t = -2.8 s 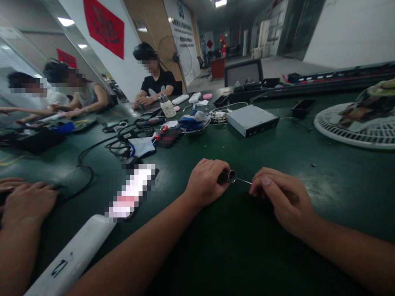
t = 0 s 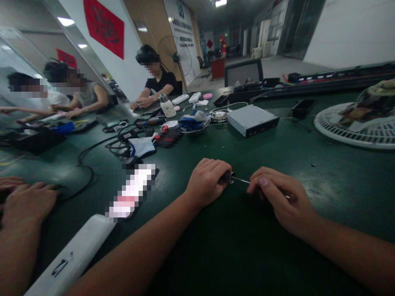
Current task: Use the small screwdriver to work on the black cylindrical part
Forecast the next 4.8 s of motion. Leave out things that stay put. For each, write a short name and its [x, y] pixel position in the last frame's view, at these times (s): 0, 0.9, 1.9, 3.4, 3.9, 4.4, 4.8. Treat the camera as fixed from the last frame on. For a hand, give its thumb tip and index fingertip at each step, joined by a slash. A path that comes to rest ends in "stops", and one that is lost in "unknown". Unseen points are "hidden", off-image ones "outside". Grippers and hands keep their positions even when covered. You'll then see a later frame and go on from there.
black cylindrical part with metal end: [228, 177] [230, 174] [224, 165] [179, 152] [201, 143] [227, 162] [230, 168]
small screwdriver with amber handle: [259, 186] [267, 188] [256, 187] [260, 182] [260, 183] [261, 182] [264, 179]
left hand: [226, 178]/[230, 174] [226, 173]/[229, 172] [227, 171]/[223, 158] [200, 152]/[206, 169] [209, 155]/[212, 168] [216, 167]/[218, 167] [217, 169]/[223, 166]
right hand: [258, 180]/[251, 196] [253, 180]/[257, 198] [251, 194]/[249, 197] [250, 190]/[251, 189] [250, 190]/[250, 189] [250, 190]/[251, 189] [251, 187]/[254, 184]

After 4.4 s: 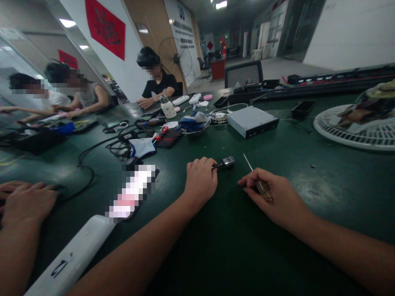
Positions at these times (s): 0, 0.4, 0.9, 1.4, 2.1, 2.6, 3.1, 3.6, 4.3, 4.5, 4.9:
black cylindrical part with metal end: [226, 163] [229, 168] [235, 175] [236, 174] [240, 175] [240, 177] [236, 178] [235, 190] [221, 201] [221, 190] [212, 181]
small screwdriver with amber handle: [259, 183] [261, 179] [269, 174] [272, 176] [274, 175] [269, 174] [268, 179] [253, 189] [242, 211] [249, 208] [254, 183]
left hand: [216, 168]/[217, 167] [217, 169]/[223, 166] [222, 170]/[228, 169] [222, 171]/[229, 169] [226, 175]/[231, 172] [226, 177]/[232, 174] [223, 177]/[230, 174] [222, 190]/[228, 186] [223, 201]/[223, 201] [221, 192]/[221, 191] [211, 185]/[213, 178]
right hand: [249, 190]/[249, 189] [250, 187]/[252, 184] [249, 183]/[259, 180] [249, 180]/[262, 181] [250, 180]/[262, 179] [249, 182]/[259, 179] [251, 183]/[257, 186] [239, 195]/[238, 181] [238, 233]/[234, 232] [244, 219]/[231, 212] [250, 178]/[243, 169]

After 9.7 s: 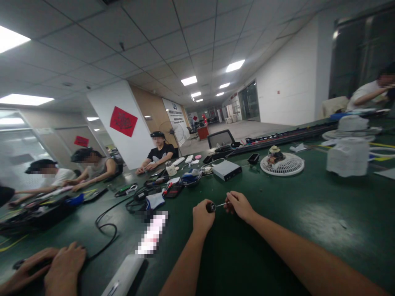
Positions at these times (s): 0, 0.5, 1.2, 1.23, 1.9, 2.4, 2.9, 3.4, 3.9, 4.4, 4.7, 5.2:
black cylindrical part with metal end: [210, 207] [212, 208] [210, 208] [210, 208] [211, 209] [210, 209] [212, 209] [209, 203] [214, 209] [218, 207] stops
small screwdriver with amber handle: [226, 204] [225, 205] [223, 207] [223, 207] [224, 207] [222, 208] [228, 202] [233, 197] [228, 202] stops
left hand: [211, 211]/[214, 206] [212, 210]/[215, 207] [211, 210]/[215, 206] [211, 210]/[215, 206] [212, 210]/[217, 206] [207, 209]/[216, 202] [205, 211]/[215, 203] [211, 205]/[210, 200] [214, 211]/[219, 207] [219, 210]/[223, 206] [221, 210]/[222, 207] [222, 211]/[223, 207]

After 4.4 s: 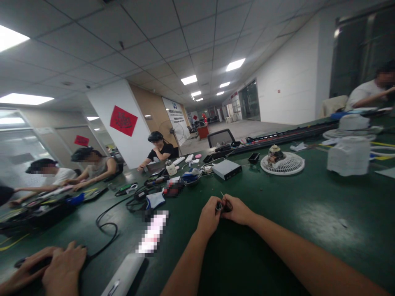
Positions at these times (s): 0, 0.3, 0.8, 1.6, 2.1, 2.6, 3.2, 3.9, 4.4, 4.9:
small screwdriver with amber handle: [226, 202] [226, 202] [228, 202] [230, 198] [232, 195] [230, 196] [231, 195] [231, 196] [228, 198] [227, 201]
left hand: [220, 209]/[223, 206] [221, 209]/[223, 206] [222, 210]/[223, 206] [221, 206]/[218, 200] [216, 210]/[217, 204] [221, 211]/[220, 206] [222, 211]/[220, 205] [223, 212]/[221, 206] [220, 211]/[222, 205] [212, 209]/[213, 203]
right hand: [221, 210]/[219, 204] [221, 210]/[220, 205] [221, 209]/[220, 204] [222, 204]/[221, 199] [222, 200]/[221, 195] [221, 203]/[219, 198] [222, 201]/[221, 196] [222, 202]/[220, 197] [222, 203]/[220, 199] [225, 195]/[224, 193]

